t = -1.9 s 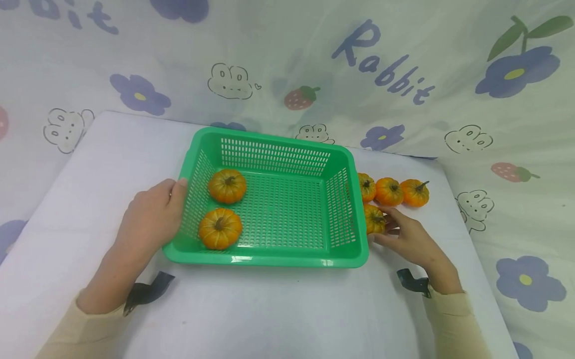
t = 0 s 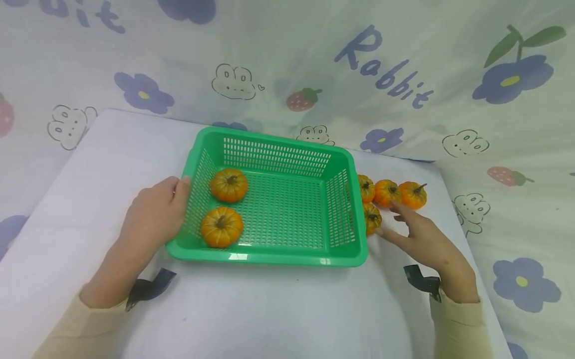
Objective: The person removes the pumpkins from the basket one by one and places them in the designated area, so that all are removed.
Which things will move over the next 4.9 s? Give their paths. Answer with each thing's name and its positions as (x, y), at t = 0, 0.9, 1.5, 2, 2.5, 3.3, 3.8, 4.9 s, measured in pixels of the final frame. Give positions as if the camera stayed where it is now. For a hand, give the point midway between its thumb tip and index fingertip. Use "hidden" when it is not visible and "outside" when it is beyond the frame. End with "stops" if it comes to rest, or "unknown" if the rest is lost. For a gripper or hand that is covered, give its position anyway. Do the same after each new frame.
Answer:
right hand: (380, 216) (259, 209) (214, 232) (214, 232) (217, 229) stops

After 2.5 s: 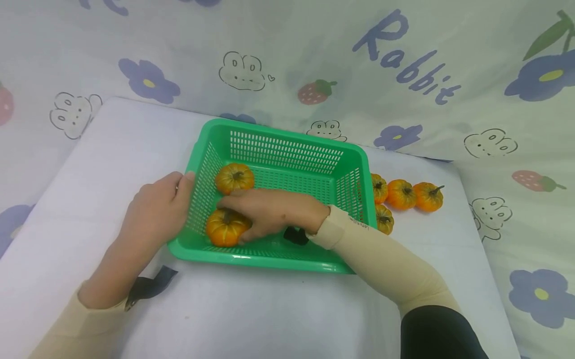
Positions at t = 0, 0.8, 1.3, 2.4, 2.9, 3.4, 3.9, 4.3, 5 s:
small orange pumpkin: (227, 227) (225, 228) (226, 228) (225, 228) (226, 227) (226, 227) (225, 227) (225, 225) (225, 209)
right hand: (220, 227) (216, 227) (218, 226) (219, 224) (219, 222) (219, 226) (218, 227) (217, 226) (219, 210)

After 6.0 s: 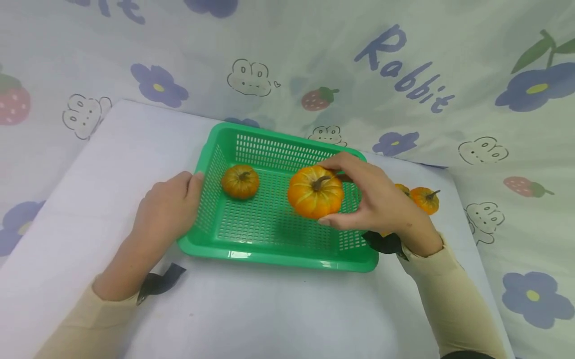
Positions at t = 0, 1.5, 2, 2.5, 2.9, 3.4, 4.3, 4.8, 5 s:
small orange pumpkin: (315, 192) (419, 215) (421, 223) (413, 229) (411, 229) (407, 233) stops
right hand: (316, 196) (422, 219) (424, 228) (418, 234) (414, 235) (411, 237) (408, 239) (413, 239) (416, 234)

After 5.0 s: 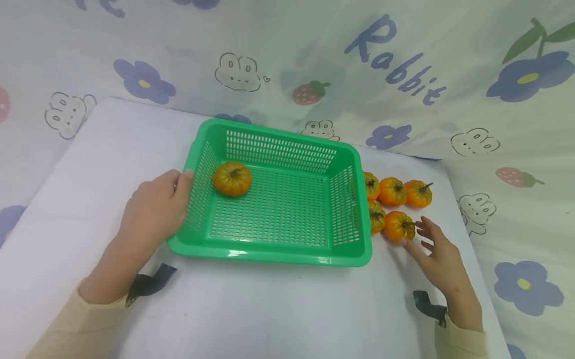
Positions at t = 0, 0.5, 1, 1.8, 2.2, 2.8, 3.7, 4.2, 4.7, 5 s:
small orange pumpkin: (232, 178) (232, 178) (232, 178) (232, 178) (232, 178) (232, 177) (232, 178) (231, 179) (232, 173) (235, 167)
right hand: (409, 228) (395, 201) (338, 170) (232, 173) (228, 177) (228, 177) unknown

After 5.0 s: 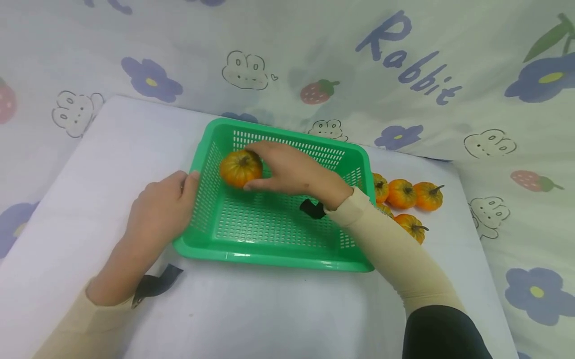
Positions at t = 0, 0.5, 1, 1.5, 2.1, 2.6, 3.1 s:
small orange pumpkin: (241, 169) (278, 162) (371, 183) (445, 204) (458, 219) (445, 224) (437, 225)
right hand: (239, 168) (279, 163) (372, 185) (449, 208) (463, 221) (448, 227) (440, 227)

